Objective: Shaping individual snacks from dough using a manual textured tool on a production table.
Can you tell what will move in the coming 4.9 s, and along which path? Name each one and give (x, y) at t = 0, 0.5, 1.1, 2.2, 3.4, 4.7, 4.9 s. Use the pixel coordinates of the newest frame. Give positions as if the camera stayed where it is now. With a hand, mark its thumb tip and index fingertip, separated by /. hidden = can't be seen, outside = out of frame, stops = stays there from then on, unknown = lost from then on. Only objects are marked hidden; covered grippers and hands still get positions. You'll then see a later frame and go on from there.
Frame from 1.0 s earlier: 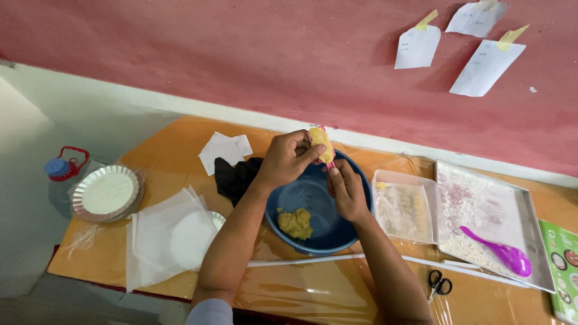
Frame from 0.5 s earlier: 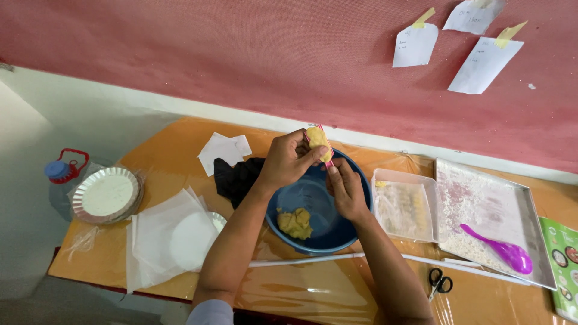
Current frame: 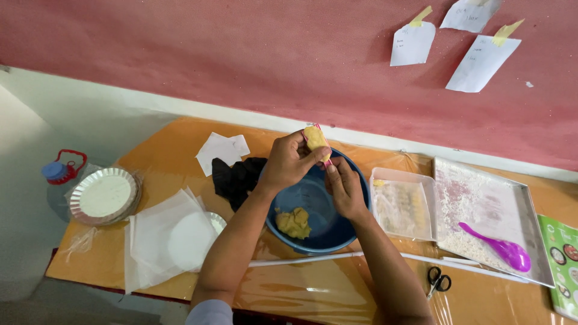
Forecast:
pink ridged shaping tool: (322, 153) (322, 152) (322, 153) (322, 154) (318, 154) (331, 146) (331, 146)
small yellow dough piece: (316, 140) (314, 139) (315, 139) (315, 139) (309, 140) (331, 129) (334, 129)
left hand: (330, 150)/(322, 151) (331, 152)/(321, 147) (332, 154)/(322, 146) (333, 160)/(292, 98) (328, 158)/(288, 97) (339, 161)/(331, 163) (332, 158)/(328, 164)

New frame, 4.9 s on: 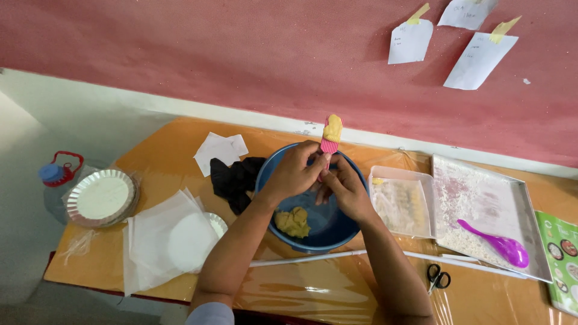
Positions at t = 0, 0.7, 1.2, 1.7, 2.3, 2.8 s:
pink ridged shaping tool: (330, 145) (325, 175) (322, 176) (323, 172) (325, 161) (329, 162)
small yellow dough piece: (332, 128) (339, 174) (339, 174) (340, 167) (345, 158) (352, 153)
left hand: (331, 157)/(326, 164) (313, 174)/(318, 175) (309, 174)/(316, 179) (307, 170)/(308, 183) (306, 165)/(314, 168) (310, 167)/(314, 169)
right hand: (323, 171)/(319, 166) (317, 187)/(342, 139) (326, 184)/(347, 139) (339, 177)/(351, 148) (351, 160)/(352, 157) (351, 159)/(361, 153)

